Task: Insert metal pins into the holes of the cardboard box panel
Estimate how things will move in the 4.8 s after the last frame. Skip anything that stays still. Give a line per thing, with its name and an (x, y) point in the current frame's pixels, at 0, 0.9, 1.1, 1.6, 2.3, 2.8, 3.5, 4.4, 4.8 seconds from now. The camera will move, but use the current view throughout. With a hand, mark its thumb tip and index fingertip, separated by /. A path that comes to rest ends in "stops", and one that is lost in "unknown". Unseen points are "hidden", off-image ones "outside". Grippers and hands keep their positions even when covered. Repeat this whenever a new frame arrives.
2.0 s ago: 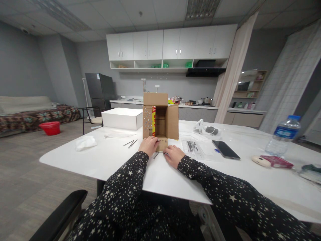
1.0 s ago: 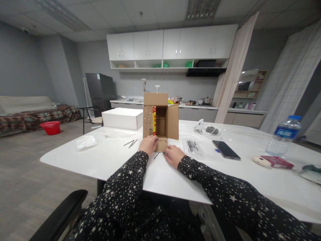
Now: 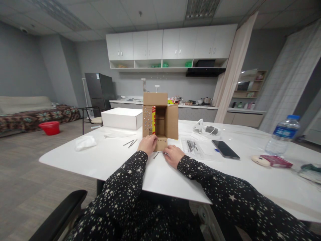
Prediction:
left hand: (155, 141)/(157, 140) (155, 140)/(159, 138) (156, 140)/(158, 137) (159, 138)/(159, 139) (157, 137)/(159, 138) (156, 139)/(157, 137) (156, 141)/(157, 139) (162, 150)/(161, 151) (160, 151)/(161, 150)

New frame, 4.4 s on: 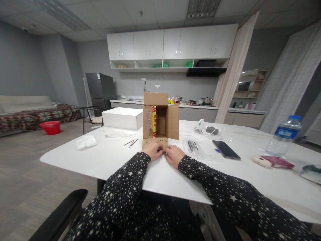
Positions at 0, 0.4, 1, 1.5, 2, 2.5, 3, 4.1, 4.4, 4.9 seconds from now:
left hand: (163, 150)/(162, 151) (161, 151)/(162, 150) (161, 151)/(161, 152) (161, 149)/(160, 149) (159, 141)/(160, 142) (159, 141)/(160, 141) (159, 141)/(159, 142) (157, 141)/(158, 142) stops

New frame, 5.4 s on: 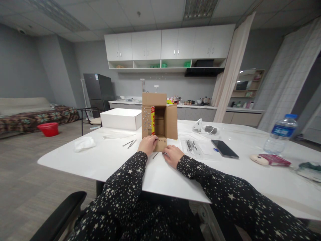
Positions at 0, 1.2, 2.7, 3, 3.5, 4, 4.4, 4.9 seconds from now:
left hand: (156, 141)/(157, 141) (157, 140)/(158, 139) (158, 139)/(159, 138) (157, 139)/(159, 137) (158, 140)/(158, 140) (157, 142)/(157, 141) (160, 146)/(161, 145) (162, 150)/(162, 150)

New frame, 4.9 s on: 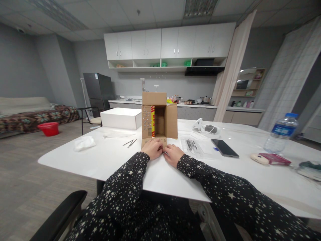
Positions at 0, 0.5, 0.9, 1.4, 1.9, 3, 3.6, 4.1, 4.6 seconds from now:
thin metal pin: hidden hidden hidden hidden hidden (158, 151) (160, 151) (158, 141) (155, 140)
left hand: (162, 149)/(162, 150) (161, 151)/(161, 152) (160, 151)/(161, 152) (160, 151)/(161, 153) (160, 151)/(160, 152) (159, 151)/(157, 151) (159, 150)/(158, 152) (158, 142)/(158, 142) (158, 139)/(158, 140)

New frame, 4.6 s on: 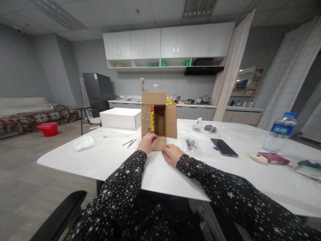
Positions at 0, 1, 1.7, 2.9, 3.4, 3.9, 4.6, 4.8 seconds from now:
left hand: (157, 139)/(158, 139) (158, 139)/(160, 139) (159, 138)/(160, 136) (159, 139)/(159, 139) (159, 140)/(159, 140) (155, 141)/(156, 140) (147, 142)/(148, 140) (147, 142)/(147, 140)

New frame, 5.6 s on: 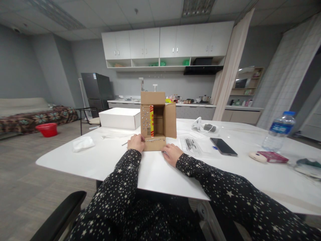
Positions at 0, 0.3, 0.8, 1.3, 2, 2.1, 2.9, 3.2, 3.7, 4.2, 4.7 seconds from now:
left hand: (141, 143)/(143, 141) (141, 142)/(144, 141) (146, 142)/(147, 140) (147, 141)/(147, 140) (150, 139)/(149, 138) (151, 140)/(150, 139) (155, 149)/(156, 150) (154, 146)/(154, 145) (150, 142)/(149, 140) (148, 141)/(148, 140) (149, 140)/(148, 139)

